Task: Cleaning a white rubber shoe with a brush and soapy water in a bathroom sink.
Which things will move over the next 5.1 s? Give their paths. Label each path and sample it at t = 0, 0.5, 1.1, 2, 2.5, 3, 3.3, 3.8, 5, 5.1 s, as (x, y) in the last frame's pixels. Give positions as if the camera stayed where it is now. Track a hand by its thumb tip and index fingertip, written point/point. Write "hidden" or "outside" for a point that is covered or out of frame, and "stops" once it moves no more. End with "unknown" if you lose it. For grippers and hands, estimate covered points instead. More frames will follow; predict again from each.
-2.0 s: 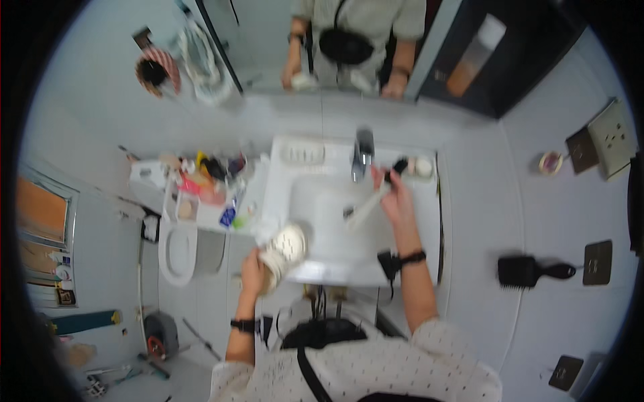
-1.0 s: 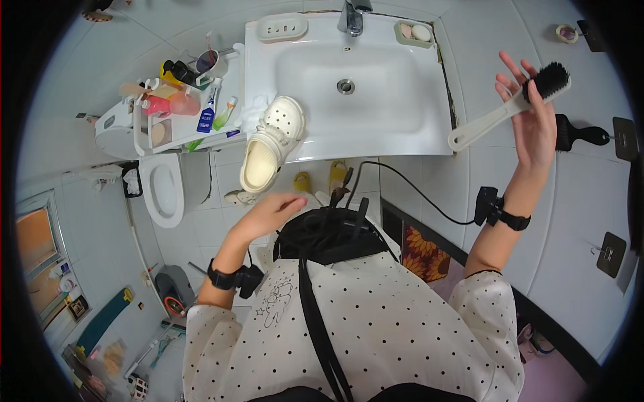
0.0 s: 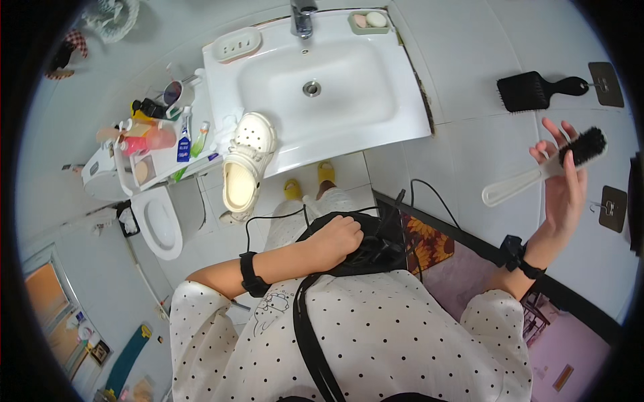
white rubber clog: (248, 162) (248, 162) (248, 162) (248, 162) (248, 162) (248, 162) (248, 162) (254, 135) stops
white scrub brush with yellow label: (548, 167) (557, 118) (485, 28) (483, 35) (454, 113) (416, 186) (381, 145) (360, 86) (327, 24) (326, 25)
left hand: (341, 247)/(350, 243) (400, 206)/(403, 159) (427, 269)/(441, 265) (435, 192)/(439, 168) (324, 169)/(333, 155) (166, 180)/(174, 174) (235, 184)/(240, 181) (251, 163)/(257, 181) (251, 175)/(257, 188) (251, 177)/(256, 188)
right hand: (568, 149)/(559, 119) (601, 105)/(589, 82) unknown

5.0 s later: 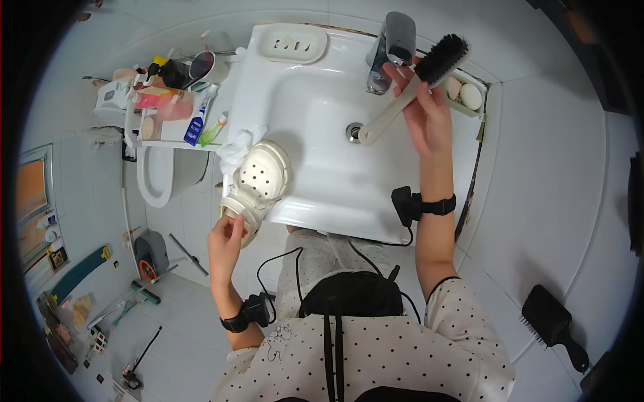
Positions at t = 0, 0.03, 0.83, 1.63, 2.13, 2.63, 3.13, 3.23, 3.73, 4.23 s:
white scrub brush with yellow label: (414, 88) (412, 88) (376, 138) (368, 143) (407, 126) (480, 104) (479, 102) (478, 93) (369, 130) (389, 118)
left hand: (242, 217)/(245, 229) (242, 218)/(244, 229) (249, 217)/(248, 224) (248, 214)/(246, 220) (247, 208)/(248, 200) unknown
right hand: (424, 83)/(413, 62) (425, 81)/(413, 61) (375, 140)/(371, 144) (368, 136)/(360, 134) (400, 137)/(405, 114) (474, 114)/(483, 98) (473, 112)/(480, 95) (475, 104)/(481, 86) (368, 118)/(361, 110) (392, 125)/(395, 108)

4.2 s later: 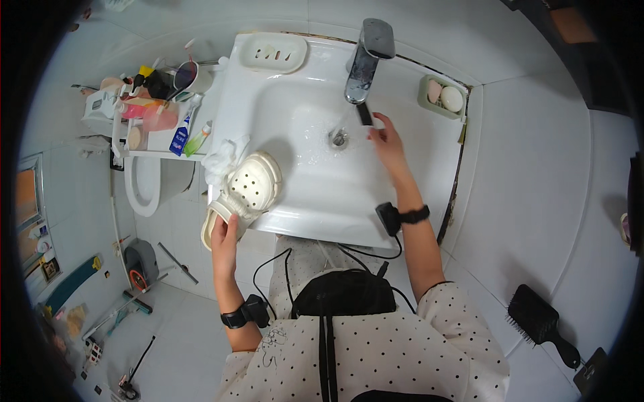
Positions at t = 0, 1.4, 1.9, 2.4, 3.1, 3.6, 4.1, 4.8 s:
white rubber clog: (245, 195) (312, 156) (331, 145) (337, 164) (326, 161) (323, 167) (323, 168) (329, 165)
white scrub brush with yellow label: (369, 125) (402, 64) (365, 47) (379, 165) (357, 154) (364, 151) (336, 144) (329, 144)
left hand: (233, 215)/(233, 203) (309, 158)/(310, 149) (324, 145)/(325, 146) (348, 153)/(335, 148) (349, 156)/(337, 163) (352, 161)/(344, 157) (360, 167)/(344, 153) (364, 167)/(347, 153)
right hand: (372, 131)/(375, 114) (404, 90)/(409, 67) (386, 79)/(387, 46) (385, 183)/(391, 162) (357, 180)/(365, 152) (372, 169)/(372, 146) (349, 153)/(338, 145) (344, 150)/(331, 144)

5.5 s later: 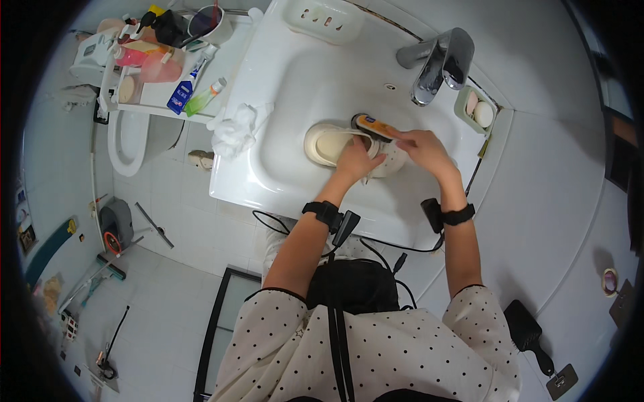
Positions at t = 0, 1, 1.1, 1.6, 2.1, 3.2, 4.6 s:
white scrub brush with yellow label: (382, 131) (347, 123) (337, 119) (345, 122) (359, 125) (364, 127) (384, 154)
left hand: (384, 158)/(364, 139) (340, 122)/(361, 130) (325, 119)/(359, 127) (296, 126)/(341, 126) (311, 123)/(348, 130) (340, 121)/(357, 135) (336, 119)/(356, 134)
right hand: (401, 141)/(392, 128) (368, 137)/(358, 126) (353, 135)/(345, 125) (343, 142)/(343, 137) (362, 149)/(357, 138) (388, 141)/(377, 129) (383, 171)/(386, 154)

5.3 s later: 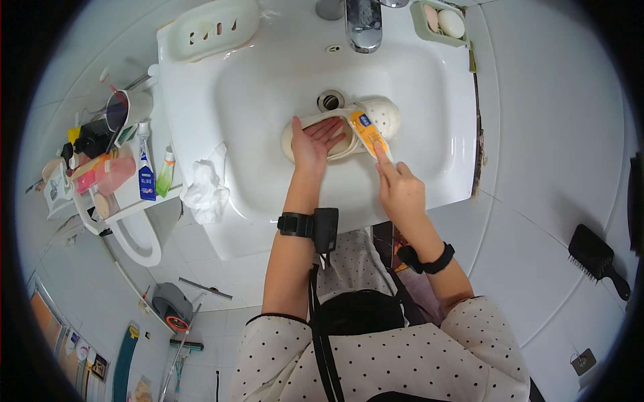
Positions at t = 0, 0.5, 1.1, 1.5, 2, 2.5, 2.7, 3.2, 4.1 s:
white rubber clog: (340, 132) (342, 131) (345, 131) (345, 141) (344, 140) (346, 138) (346, 136) (341, 146) (344, 138)
white scrub brush with yellow label: (373, 141) (381, 139) (382, 155) (373, 145) (365, 155) (357, 134) (348, 127) (368, 122) (370, 161)
left hand: (298, 116)/(331, 118) (304, 146)/(307, 138) (343, 123)/(344, 126) (352, 156)/(356, 151) (352, 155)/(353, 153) (350, 151)/(351, 143) (349, 152)/(353, 141) (346, 150)/(345, 135) (339, 153)/(339, 146)
right hand: (381, 164)/(378, 142) (391, 162)/(391, 139) (389, 176)/(388, 157) (391, 161)/(380, 142) (386, 173)/(371, 154) (377, 155)/(363, 137) (371, 145)/(358, 132) (380, 133)/(365, 122) (390, 177)/(380, 155)

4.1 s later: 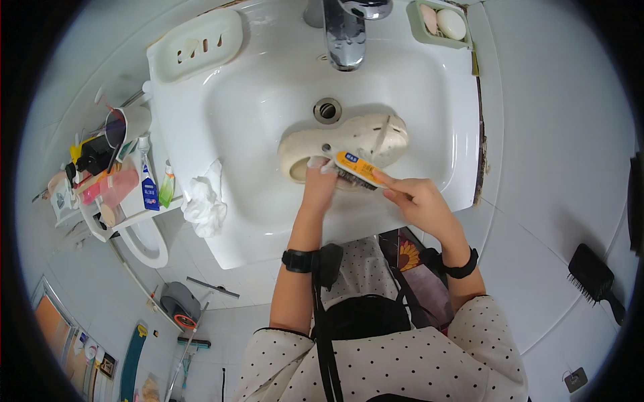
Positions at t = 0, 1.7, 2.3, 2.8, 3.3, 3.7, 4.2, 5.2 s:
white rubber clog: (342, 146) (336, 134) (337, 131) (350, 123) (338, 121) (320, 131) (316, 133) (318, 123)
white scrub brush with yellow label: (366, 173) (345, 147) (353, 174) (385, 153) (442, 171) (383, 180) (373, 151) (362, 133)
left hand: (337, 161)/(338, 154) (276, 143)/(284, 130) (285, 143)/(271, 123) (348, 154)/(335, 128) (333, 130)/(328, 131) (292, 139)/(309, 131) (354, 159)/(352, 157) (289, 144)/(312, 114)
right hand: (387, 189)/(377, 167) (354, 180)/(353, 154) (377, 194)/(362, 172) (404, 179)/(397, 157) (445, 201)/(451, 176) (394, 214)/(397, 186) (379, 177)/(379, 154) (369, 160)/(368, 137)

